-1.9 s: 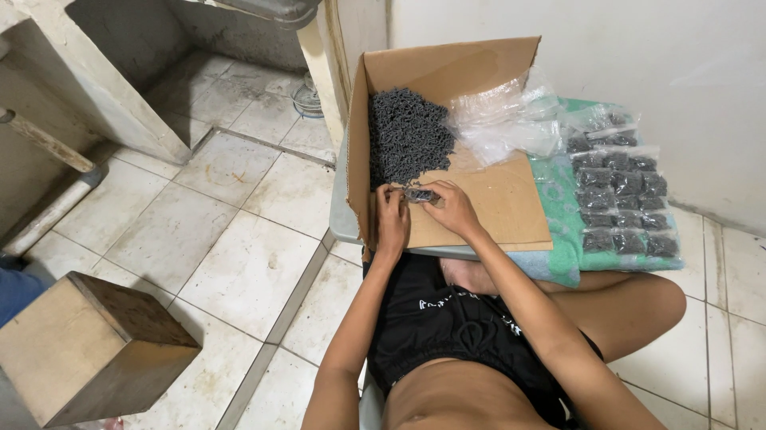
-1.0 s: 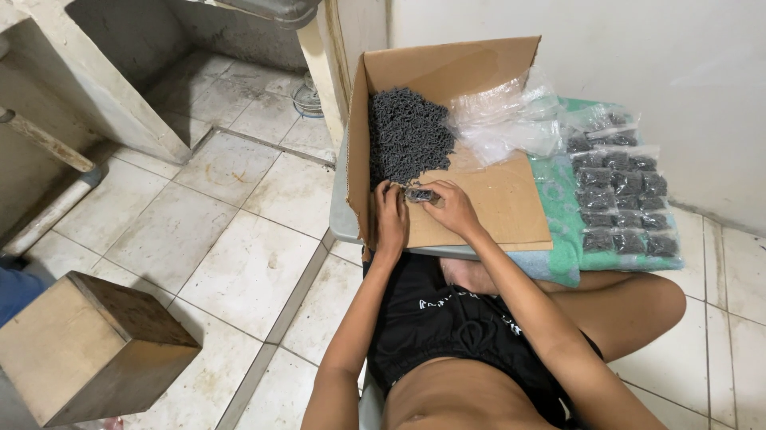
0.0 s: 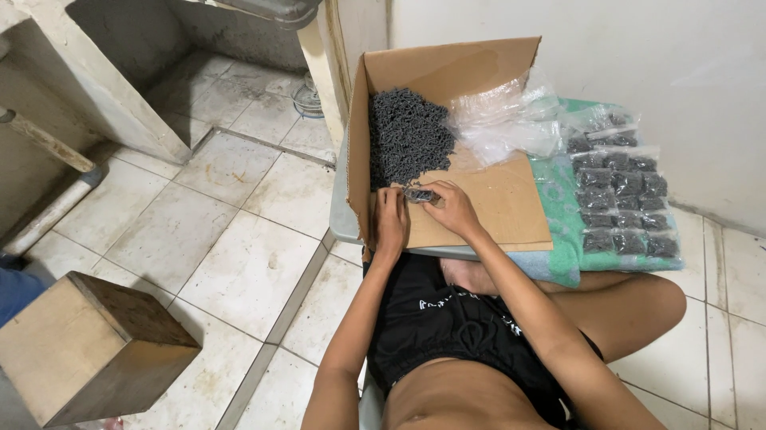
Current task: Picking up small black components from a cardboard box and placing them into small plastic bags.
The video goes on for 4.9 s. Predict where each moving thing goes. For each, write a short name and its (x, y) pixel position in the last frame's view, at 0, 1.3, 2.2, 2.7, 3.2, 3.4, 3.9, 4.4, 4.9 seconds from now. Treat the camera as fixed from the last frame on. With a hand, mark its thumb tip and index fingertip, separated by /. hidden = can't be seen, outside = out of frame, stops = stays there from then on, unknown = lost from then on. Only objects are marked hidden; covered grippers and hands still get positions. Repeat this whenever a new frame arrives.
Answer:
left hand: (399, 197)/(403, 197) (397, 193)/(399, 192) (400, 198)/(404, 191) (414, 202)/(417, 196) (414, 199)/(417, 194) (414, 198)/(418, 194) (417, 199)/(420, 194) (420, 203)/(425, 196) (423, 207)/(426, 196)

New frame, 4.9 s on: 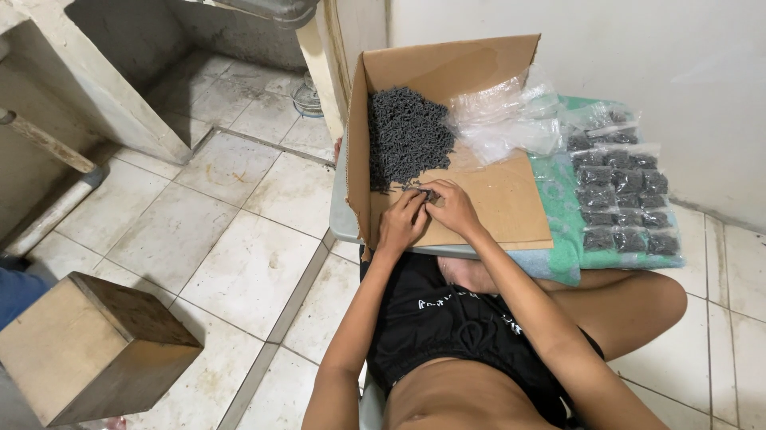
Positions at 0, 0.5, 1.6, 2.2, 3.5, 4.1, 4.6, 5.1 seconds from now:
left hand: (424, 206)/(427, 195) (420, 205)/(424, 197) (418, 206)/(421, 197) (404, 201)/(407, 198) (402, 205)/(401, 198) (403, 201)/(406, 204) (397, 195)/(403, 201) (398, 195)/(402, 199)

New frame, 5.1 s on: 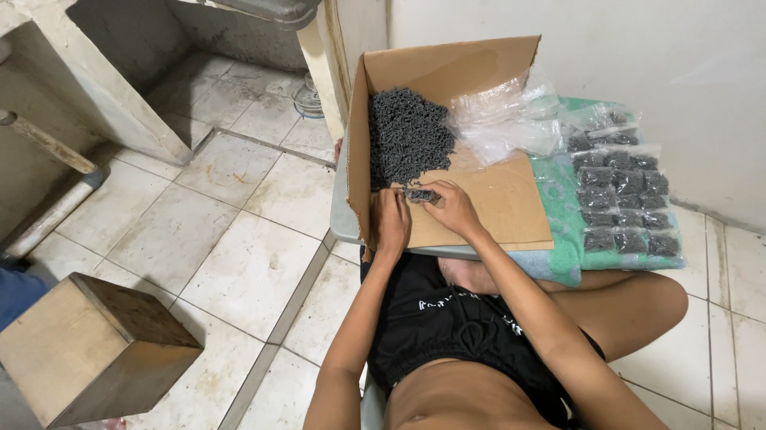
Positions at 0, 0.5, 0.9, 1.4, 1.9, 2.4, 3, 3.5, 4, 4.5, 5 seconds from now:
left hand: (398, 195)/(401, 200) (401, 198)/(404, 197) (398, 195)/(402, 193) (413, 202)/(419, 197) (420, 205)/(425, 199) (422, 204)/(427, 197) (421, 205)/(425, 201) (417, 200)/(418, 197) (424, 202)/(421, 199) (424, 205)/(420, 195) (424, 208)/(423, 198)

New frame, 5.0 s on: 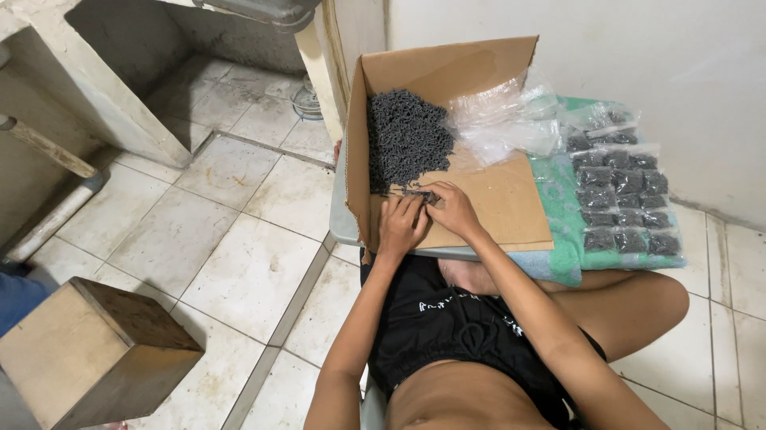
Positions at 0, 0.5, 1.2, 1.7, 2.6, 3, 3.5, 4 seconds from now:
left hand: (424, 209)/(423, 199) (425, 208)/(424, 199) (422, 210)/(423, 197) (417, 209)/(419, 198) (404, 202)/(405, 183) (408, 205)/(410, 194) stops

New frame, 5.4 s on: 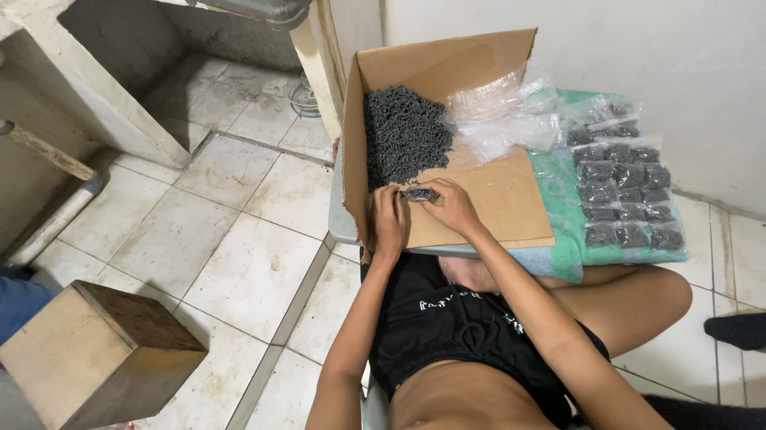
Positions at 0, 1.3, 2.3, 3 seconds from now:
left hand: (396, 195)/(398, 189) (410, 201)/(418, 192) (424, 208)/(430, 201) (423, 207)/(423, 199)

